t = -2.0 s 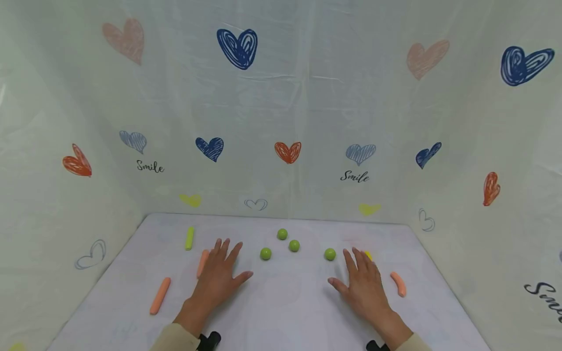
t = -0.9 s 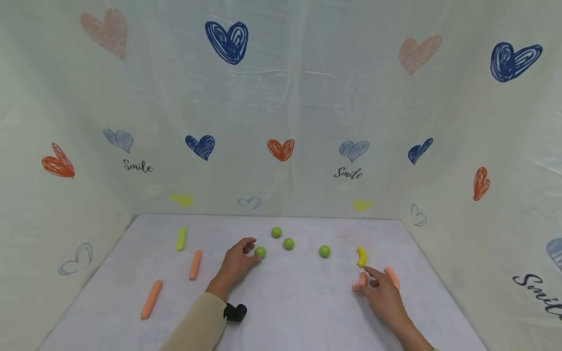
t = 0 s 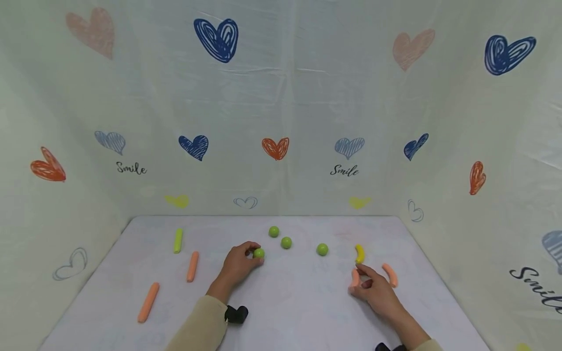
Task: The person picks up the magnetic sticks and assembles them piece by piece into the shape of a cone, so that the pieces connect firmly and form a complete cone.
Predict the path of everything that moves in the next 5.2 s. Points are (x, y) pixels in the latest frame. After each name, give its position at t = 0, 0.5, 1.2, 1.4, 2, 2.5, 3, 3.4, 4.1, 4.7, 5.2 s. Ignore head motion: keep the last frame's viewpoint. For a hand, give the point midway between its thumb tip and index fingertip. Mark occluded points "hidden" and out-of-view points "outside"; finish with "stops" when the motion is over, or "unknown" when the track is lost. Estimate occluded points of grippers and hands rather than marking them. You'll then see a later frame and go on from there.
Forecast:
green magnetic ball: (259, 253) (258, 253) (259, 255) (259, 256) (259, 255) (258, 255) (258, 256) (257, 257) (261, 264) (265, 269) (266, 271)
curved pink magnetic stick: (355, 278) (353, 279) (354, 280) (354, 279) (338, 279) (339, 282) (330, 277) (324, 274) (321, 274) (303, 268) (284, 269)
left hand: (257, 256) (257, 257) (257, 258) (257, 259) (257, 258) (257, 259) (257, 259) (256, 260) (261, 267) (264, 274) (266, 275)
right hand: (352, 280) (348, 283) (349, 282) (349, 283) (341, 285) (347, 284) (333, 274) (320, 278) (319, 276) (300, 271) (281, 272)

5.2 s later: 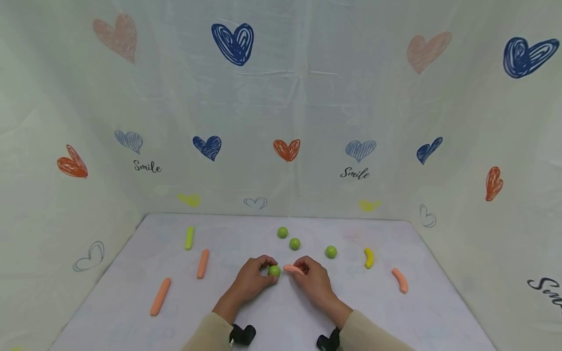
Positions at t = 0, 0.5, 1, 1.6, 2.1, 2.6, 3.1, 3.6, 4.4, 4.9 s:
green magnetic ball: (275, 271) (275, 271) (275, 271) (274, 272) (279, 278) stops
curved pink magnetic stick: (293, 269) (290, 270) (286, 278) (268, 291) hidden hidden hidden hidden hidden hidden
left hand: (274, 275) (274, 275) (275, 274) (271, 274) (277, 283) stops
right hand: (289, 272) (287, 275) (284, 285) (275, 297) (290, 295) (304, 286) (319, 278) (355, 271) (399, 269) (399, 277)

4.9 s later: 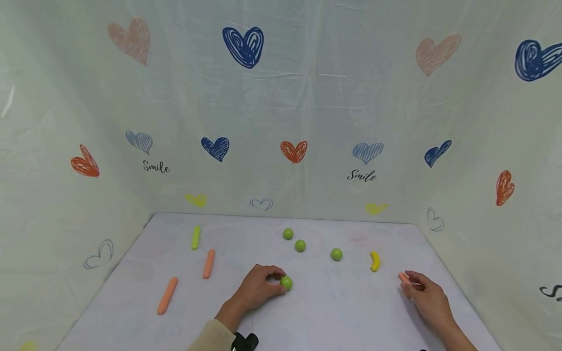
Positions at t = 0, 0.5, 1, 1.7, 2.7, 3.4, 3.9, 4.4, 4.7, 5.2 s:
curved pink magnetic stick: (405, 280) (394, 281) (383, 285) (381, 284) (378, 285) (379, 285) (376, 278) (348, 271) (330, 272) (309, 272)
right hand: (406, 281) (394, 282) (384, 287) (382, 289) (374, 287) (374, 288) (372, 280) (344, 273) (324, 273) (302, 275)

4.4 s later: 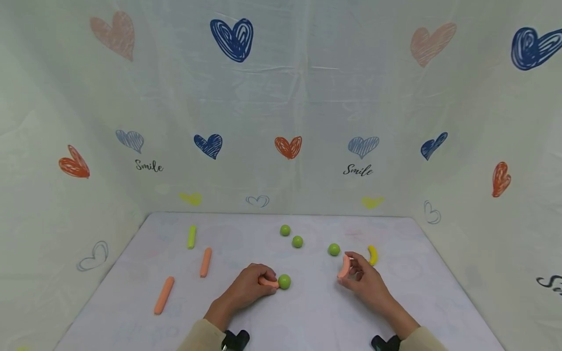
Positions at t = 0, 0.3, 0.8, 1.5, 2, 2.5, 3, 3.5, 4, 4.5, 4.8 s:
green magnetic ball: (284, 282) (285, 281) (285, 282) (285, 283) (287, 284) (292, 284) (297, 286) (301, 286) (311, 291) stops
curved pink magnetic stick: (270, 283) (269, 283) (270, 283) (270, 284) (272, 286) (283, 291) (291, 300) (290, 304) (303, 311) stops
curved pink magnetic stick: (345, 267) (327, 268) (306, 269) (298, 270) (298, 269) (298, 266) (295, 267) (298, 269) (306, 273) stops
left hand: (273, 289) (273, 290) (273, 290) (274, 290) (277, 292) (286, 297) (287, 306) (282, 294) (264, 257) (274, 233) (280, 229)
right hand: (341, 269) (321, 269) (300, 271) (291, 272) (292, 272) (294, 280) (292, 287) (295, 288) (305, 294) stops

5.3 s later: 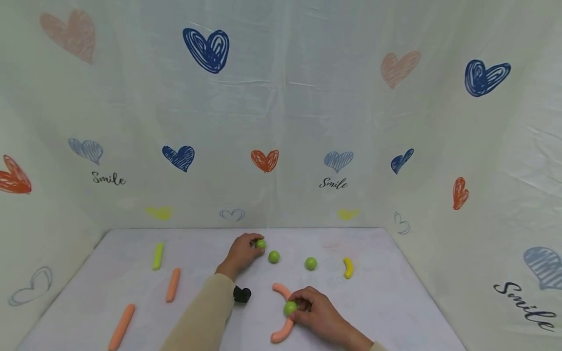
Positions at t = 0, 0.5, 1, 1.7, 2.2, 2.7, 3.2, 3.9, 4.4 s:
green magnetic ball: (261, 244) (256, 255) (266, 280) (267, 285) (269, 285) (269, 284) (269, 284) (278, 282) (281, 281)
left hand: (260, 247) (254, 257) (264, 284) (266, 289) (266, 289) (266, 289) (267, 289) (270, 305) (276, 334)

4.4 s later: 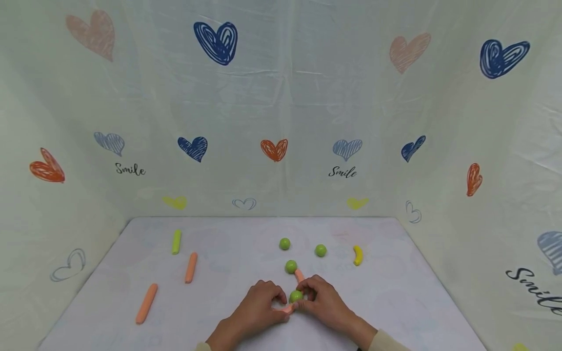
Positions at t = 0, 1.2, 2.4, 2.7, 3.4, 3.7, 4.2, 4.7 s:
green magnetic ball: (296, 297) (284, 301) (265, 278) (264, 280) hidden hidden hidden hidden
curved pink magnetic stick: (287, 309) hidden (272, 264) stops
curved pink magnetic stick: (299, 276) (300, 300) (279, 301) stops
green magnetic ball: (291, 266) (305, 280) (293, 299) stops
left hand: (286, 315) (288, 307) (279, 302) stops
right hand: (292, 301) (304, 280) (290, 304) (290, 305) (290, 304) (298, 292) (351, 251) (351, 257)

